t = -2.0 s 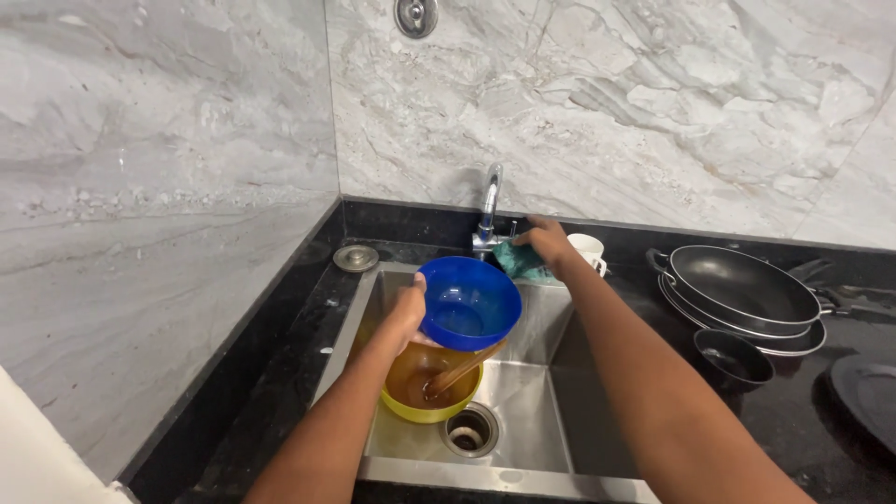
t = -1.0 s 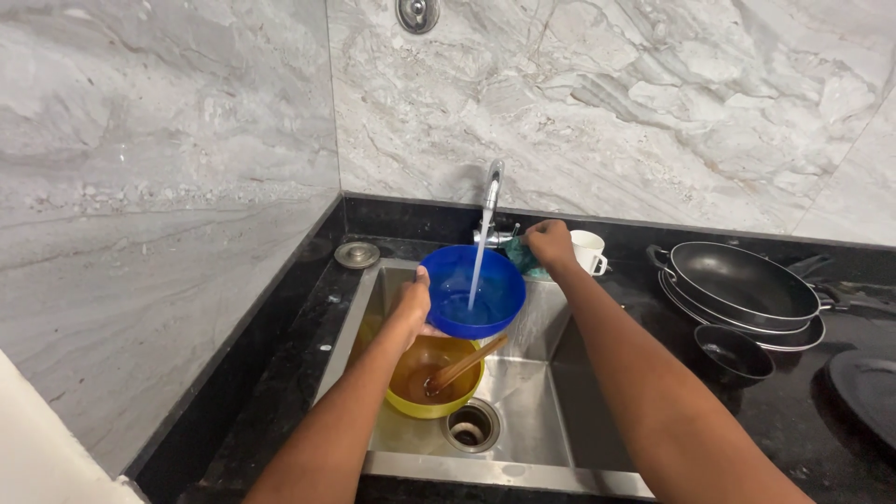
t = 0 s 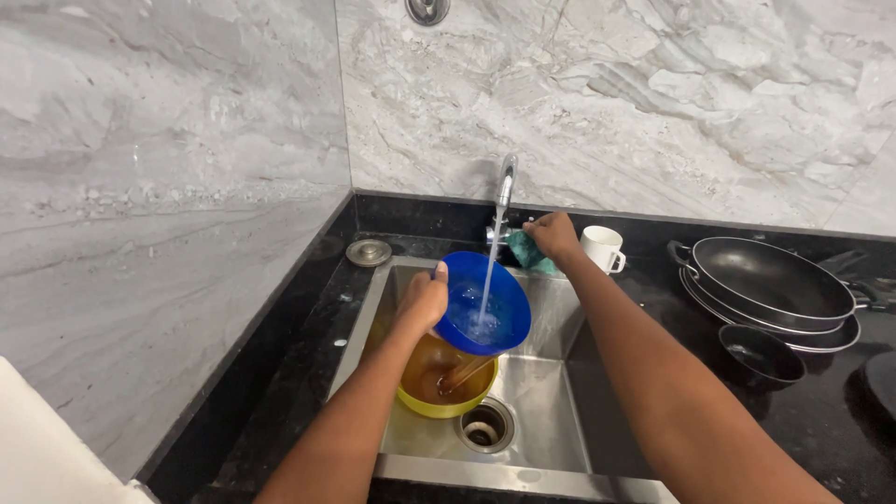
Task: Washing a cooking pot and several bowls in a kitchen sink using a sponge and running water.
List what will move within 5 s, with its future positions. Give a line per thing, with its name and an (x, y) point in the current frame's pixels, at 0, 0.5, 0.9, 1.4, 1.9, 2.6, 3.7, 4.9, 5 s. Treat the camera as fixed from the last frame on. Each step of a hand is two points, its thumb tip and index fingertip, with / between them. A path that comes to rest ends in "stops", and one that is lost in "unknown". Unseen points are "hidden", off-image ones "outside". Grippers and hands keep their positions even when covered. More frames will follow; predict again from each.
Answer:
blue plastic bowl: (482, 302) (479, 282) (494, 278) (474, 308) (476, 287) (473, 278) (470, 301) stops
green scrub sponge: (526, 249) (533, 244) (554, 295) (528, 345) (525, 348) (544, 324) (548, 286) (495, 288) (493, 284)
left hand: (441, 263)/(434, 282) (428, 261)/(428, 271) (440, 265)/(465, 275) (429, 270)/(438, 291) (441, 253)/(439, 241) (430, 266)/(429, 235) (425, 272)/(421, 276) (421, 261)/(425, 276) (423, 255)/(421, 260)
right hand: (523, 225)/(531, 232) (533, 219)/(538, 229) (552, 256)/(540, 258) (527, 315)/(515, 321) (517, 325)/(506, 319) (530, 283)/(542, 309) (557, 268)/(556, 273) (500, 288)/(494, 272) (507, 281)/(498, 261)

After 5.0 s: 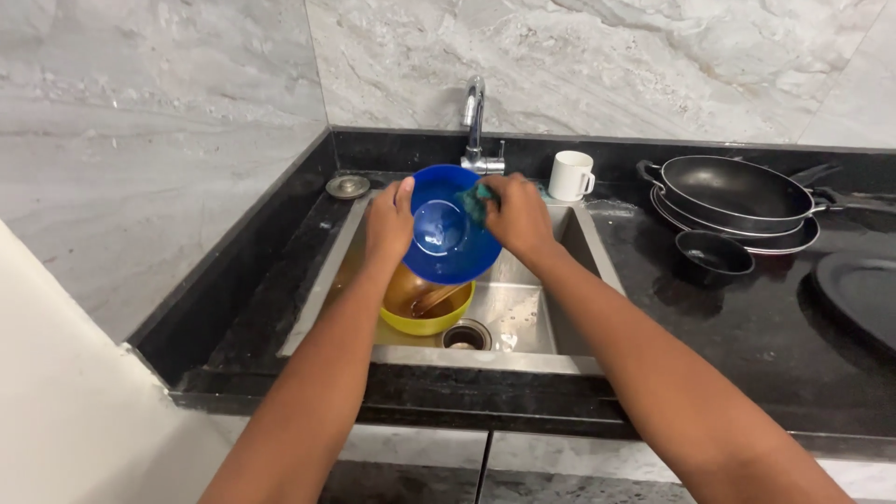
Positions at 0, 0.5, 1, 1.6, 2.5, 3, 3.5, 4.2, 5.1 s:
blue plastic bowl: (449, 224) (448, 199) (448, 213) (452, 208) (455, 204) (449, 205) (453, 203) (456, 211) (457, 222)
green scrub sponge: (476, 204) (487, 180) (483, 190) (451, 217) (440, 248) (439, 260) (449, 242) (454, 247) (465, 257)
left hand: (406, 179)/(407, 187) (412, 200)/(412, 150) (411, 192)/(415, 160) (411, 169)/(411, 184) (404, 166)/(407, 181) (399, 167)/(401, 179) (401, 166)/(403, 177) (414, 170)/(409, 175) (423, 180)/(423, 170)
right hand: (489, 200)/(480, 181) (502, 194)/(485, 163) (495, 202)/(479, 172) (468, 220)/(451, 210) (457, 260)/(426, 248) (464, 267)/(430, 265) (474, 250)/(448, 242) (476, 264)/(456, 255) (491, 267)/(468, 267)

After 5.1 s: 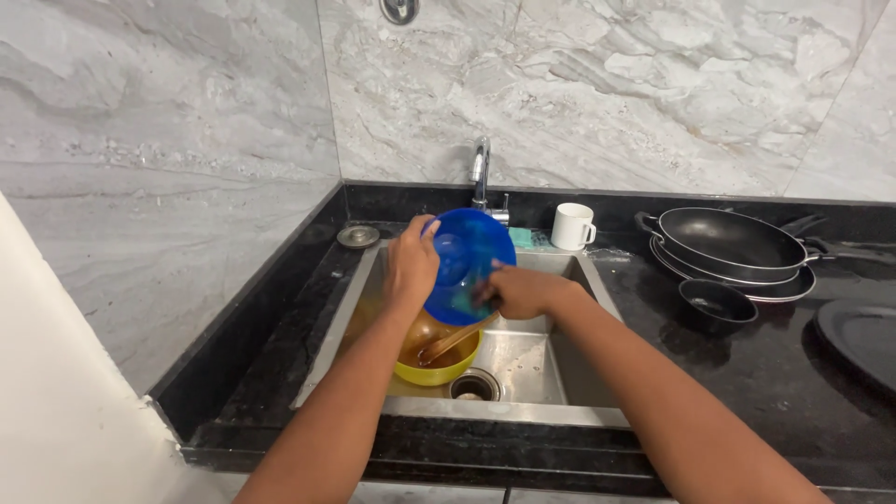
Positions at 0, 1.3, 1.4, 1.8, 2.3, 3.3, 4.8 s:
blue plastic bowl: (465, 266) (453, 248) (452, 248) (441, 253) (451, 244) (432, 234) (446, 223)
green scrub sponge: (472, 300) (451, 301) (448, 299) (469, 295) (445, 307) (442, 286) (429, 279)
left hand: (433, 227)/(433, 218) (411, 224)/(407, 231) (404, 225)/(402, 233) (403, 229)/(411, 246) (401, 211)/(399, 223) (380, 208)/(395, 210) (388, 205)/(401, 197)
right hand: (497, 309)/(475, 309) (457, 331)/(446, 302) (463, 322)/(447, 301) (487, 298)/(459, 293) (466, 306)/(438, 298) (454, 296)/(440, 286) (455, 297)/(431, 274)

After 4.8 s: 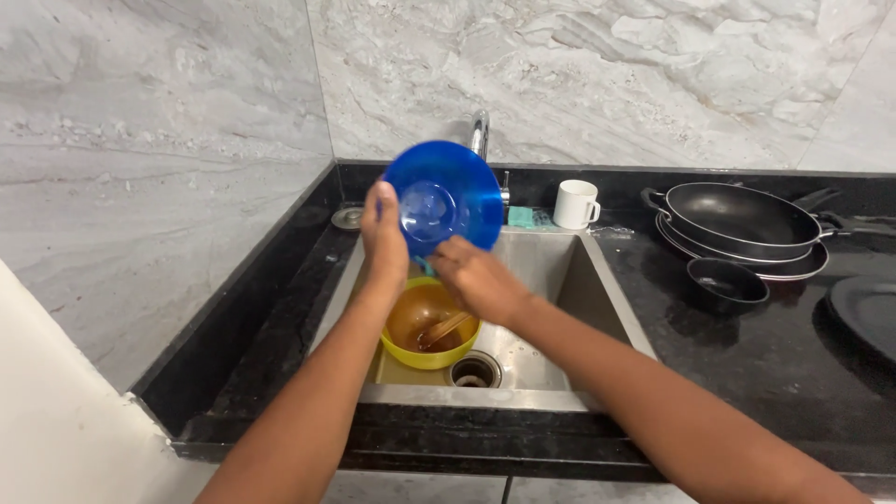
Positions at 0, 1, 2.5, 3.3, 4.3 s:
blue plastic bowl: (442, 203) (454, 209) (441, 228) (452, 224) (451, 221)
green scrub sponge: (426, 262) (430, 269) (461, 270) (440, 273) (472, 246)
left hand: (381, 185)/(395, 176) (401, 187)/(408, 177) (406, 188)/(410, 173) (416, 195)/(410, 169) (415, 190)/(411, 168)
right hand: (453, 279)/(427, 257) (439, 283)/(428, 265) (475, 289)/(450, 268) (431, 289)/(430, 277) (447, 282)/(446, 252)

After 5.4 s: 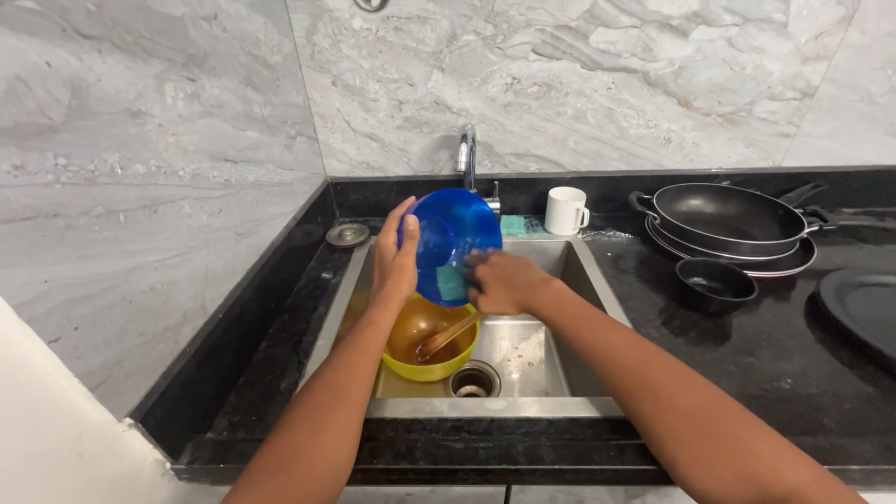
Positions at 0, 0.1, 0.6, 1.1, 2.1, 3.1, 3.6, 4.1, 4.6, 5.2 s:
blue plastic bowl: (451, 246) (450, 246) (458, 244) (441, 241) (448, 236) (430, 249) (446, 251) (443, 252) (441, 249) (456, 240)
green scrub sponge: (454, 281) (437, 287) (436, 283) (435, 288) (424, 286) (447, 285) (456, 271) (450, 282) (441, 293) (417, 281)
left hand: (415, 215)/(414, 199) (416, 215)/(414, 200) (422, 215)/(418, 199) (392, 214)/(400, 206) (416, 218)/(415, 195) (387, 213)/(403, 211) (410, 214)/(419, 203) (414, 216)/(417, 202) (404, 210)/(410, 197) (405, 213)/(414, 194)
right hand: (473, 295)/(471, 277) (450, 318)/(441, 289) (458, 333)/(457, 293) (474, 307)/(445, 289) (446, 316)/(403, 262) (473, 306)/(441, 302) (471, 321)/(450, 271) (469, 327)/(438, 285) (450, 342)/(427, 296) (438, 309)/(419, 291)

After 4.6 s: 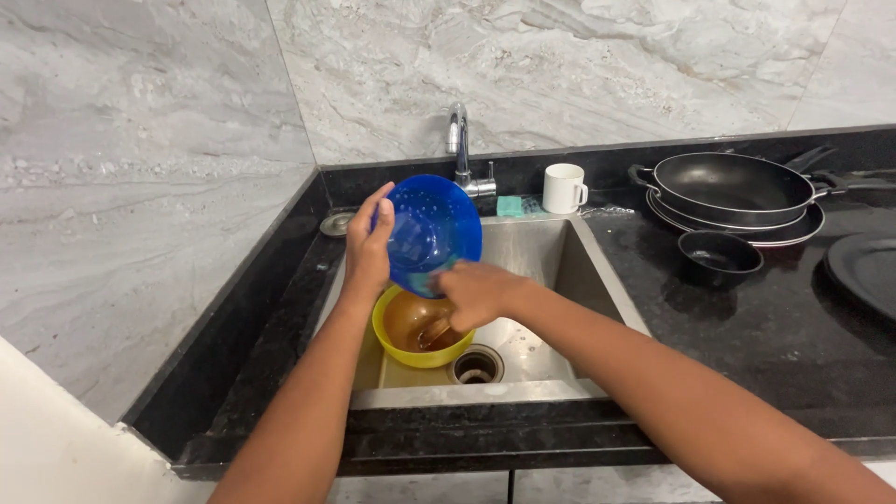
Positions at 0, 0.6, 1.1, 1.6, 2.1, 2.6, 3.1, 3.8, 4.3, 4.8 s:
blue plastic bowl: (430, 235) (444, 225) (425, 230) (434, 230) (443, 224) (436, 230) (442, 231) (460, 234) (443, 228) (441, 238)
green scrub sponge: (433, 280) (408, 270) (417, 277) (423, 280) (411, 243) (445, 256) (449, 252) (451, 232) (406, 259) (409, 275)
left hand: (388, 197)/(395, 183) (390, 200)/(399, 181) (369, 198)/(389, 190) (371, 197)/(393, 182) (378, 197)/(403, 191) (374, 197)/(397, 186) (382, 198)/(406, 191) (396, 200)/(422, 198) (375, 199)/(404, 197) (376, 199)/(401, 190)
right hand: (444, 329)/(419, 284) (430, 297)/(410, 280) (451, 306)/(418, 291) (416, 311)/(423, 296) (418, 317)/(395, 239) (404, 297)/(441, 262) (403, 282)/(447, 273) (405, 264)/(441, 222) (398, 300)/(383, 247) (424, 310)/(388, 271)

